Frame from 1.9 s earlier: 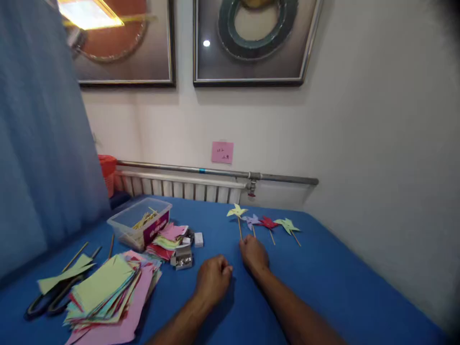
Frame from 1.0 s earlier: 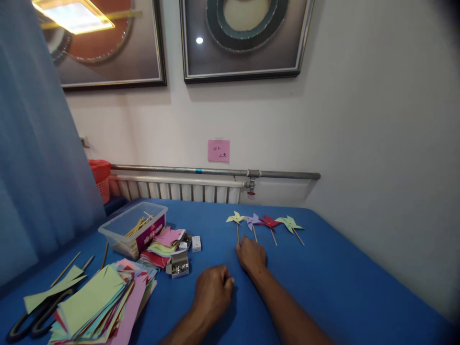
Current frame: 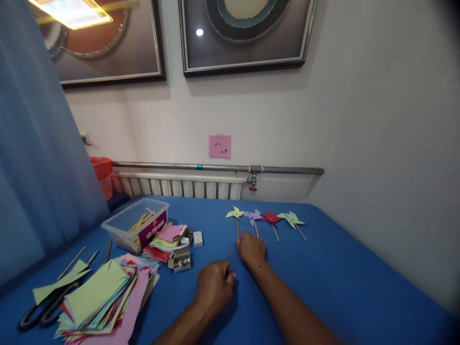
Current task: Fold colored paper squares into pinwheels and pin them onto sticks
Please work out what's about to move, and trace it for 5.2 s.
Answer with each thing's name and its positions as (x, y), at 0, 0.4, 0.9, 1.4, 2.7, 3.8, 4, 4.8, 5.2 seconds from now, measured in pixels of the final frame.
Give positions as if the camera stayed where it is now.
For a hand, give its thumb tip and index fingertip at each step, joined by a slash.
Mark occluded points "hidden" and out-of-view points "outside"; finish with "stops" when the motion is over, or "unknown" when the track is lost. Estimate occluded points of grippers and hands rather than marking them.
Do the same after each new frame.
pink paper square with diagonal cuts: (170, 231) (170, 231) (170, 231) (170, 231) (172, 229) (225, 250) (229, 249) (229, 258) (229, 261)
left hand: (230, 273)/(231, 279) (230, 276)/(231, 280) (222, 265)/(226, 271) (148, 225)/(152, 226) (169, 232)/(171, 235) (213, 239)/(208, 244) (217, 240)/(212, 245) (224, 253)/(219, 251) (229, 257)/(224, 253)
right hand: (241, 236)/(241, 239) (239, 236)/(241, 238) (230, 257)/(225, 265) (220, 272)/(219, 283) (220, 273)/(220, 284) (231, 259)/(222, 253) (236, 256)/(231, 253) (237, 253)/(229, 248) (233, 255)/(227, 252)

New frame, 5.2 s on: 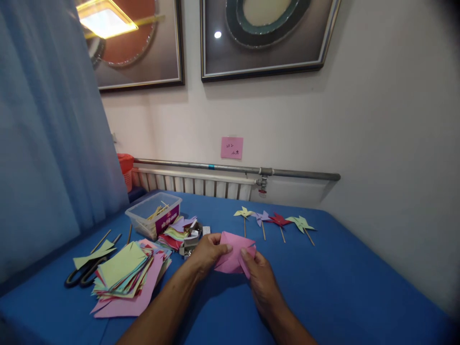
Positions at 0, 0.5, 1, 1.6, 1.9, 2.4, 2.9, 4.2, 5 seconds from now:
pink paper square with diagonal cuts: (235, 253) (235, 258) (236, 259) (238, 254) (237, 260) (244, 258) (246, 255) (235, 263) (234, 267)
left hand: (236, 248)/(231, 245) (234, 241)/(226, 245) (226, 240)/(229, 243) (230, 238)/(228, 242) (231, 242)/(230, 244) (235, 245)/(241, 249) (237, 249)/(243, 252) (230, 248)/(231, 256) (228, 252)/(233, 257)
right hand: (239, 247)/(234, 245) (238, 249)/(233, 247) (237, 250)/(230, 249) (238, 250)/(234, 251) (236, 250)/(233, 251) (241, 247)/(237, 250) (244, 245)/(238, 251) (237, 251)/(232, 256) (237, 249)/(231, 257)

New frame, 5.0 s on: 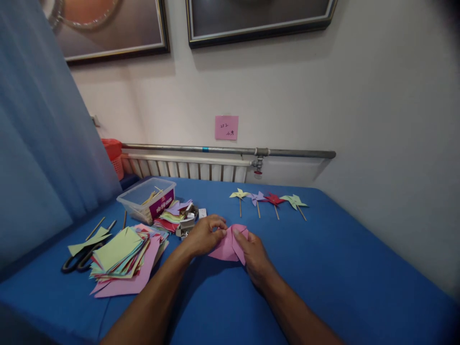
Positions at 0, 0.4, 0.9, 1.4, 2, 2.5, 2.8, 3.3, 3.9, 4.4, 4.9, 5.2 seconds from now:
pink paper square with diagonal cuts: (230, 244) (231, 246) (229, 243) (229, 245) (229, 246) (229, 245) (228, 245) (228, 248) (228, 247) (227, 248) (231, 241) (234, 236)
left hand: (224, 231)/(229, 235) (225, 229)/(231, 234) (226, 227)/(222, 236) (223, 234)/(222, 239) (221, 237)/(221, 240) (225, 230)/(223, 239) (223, 230)/(221, 239) (221, 236)/(221, 244) (223, 234)/(223, 241) (224, 233)/(225, 241) (221, 222)/(219, 227) (223, 221)/(220, 216)
right hand: (232, 228)/(227, 235) (229, 230)/(227, 232) (231, 229)/(227, 230) (229, 234)/(227, 239) (226, 235)/(224, 238) (227, 235)/(225, 236) (229, 232)/(226, 240) (227, 235)/(224, 239) (225, 238)/(225, 239) (226, 238)/(225, 237) (231, 233)/(231, 232) (236, 228)/(237, 227)

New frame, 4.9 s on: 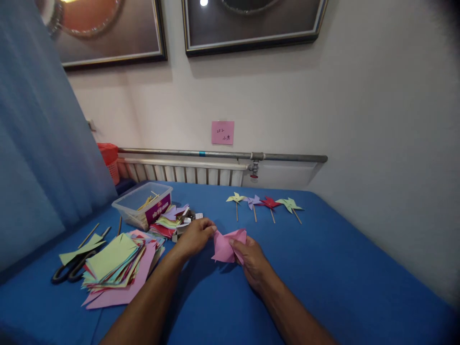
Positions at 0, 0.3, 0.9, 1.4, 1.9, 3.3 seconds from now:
pink paper square with diagonal cuts: (228, 245) (231, 240) (236, 239) stops
left hand: (218, 227)/(216, 232) (219, 226)/(217, 220) (226, 241)/(229, 237) (228, 235)/(227, 236) (228, 236)/(227, 238) (225, 232)/(223, 237)
right hand: (227, 238)/(228, 237) (232, 233)/(233, 231) (234, 233)/(232, 232) (236, 234)/(237, 232) (236, 234)/(238, 232) (231, 235)/(232, 230)

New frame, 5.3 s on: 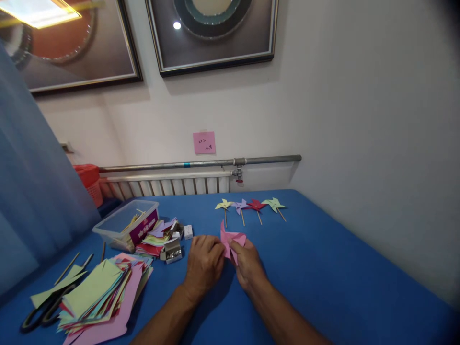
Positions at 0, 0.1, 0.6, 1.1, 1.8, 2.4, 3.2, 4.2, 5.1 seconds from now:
left hand: (221, 248)/(225, 250) (221, 247)/(226, 251) (220, 244)/(221, 251) (219, 243)/(217, 253) (215, 244)/(212, 248) (214, 244)/(216, 242) (214, 241)/(215, 243) (215, 242)/(215, 250) (214, 243)/(212, 245)
right hand: (227, 237)/(228, 236) (227, 238)/(229, 236) (225, 239)/(227, 235) (221, 240)/(224, 236) (219, 242)/(221, 239) (220, 241)/(222, 237) (226, 238)/(229, 233) (220, 240)/(223, 235) (220, 242)/(223, 236)

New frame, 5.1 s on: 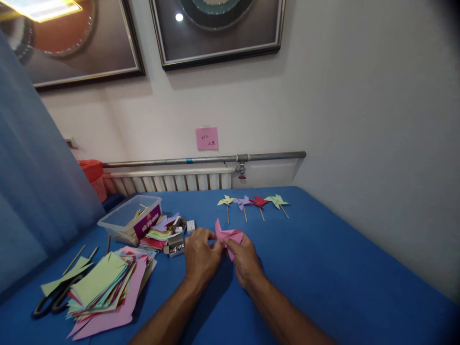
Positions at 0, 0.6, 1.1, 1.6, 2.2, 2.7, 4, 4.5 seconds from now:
pink paper square with diagonal cuts: (228, 238) (219, 242) (217, 241) (213, 240) (210, 240) (212, 240) stops
left hand: (217, 238)/(215, 240) (221, 241)/(216, 241) (217, 239)/(212, 241) (211, 239)/(205, 241) stops
right hand: (223, 237)/(226, 231) (216, 241)/(220, 238) (221, 236)/(223, 237) (221, 239)/(221, 240) (219, 245)/(215, 244) (224, 235)/(220, 230) (217, 243)/(218, 235) (220, 240)/(219, 242)

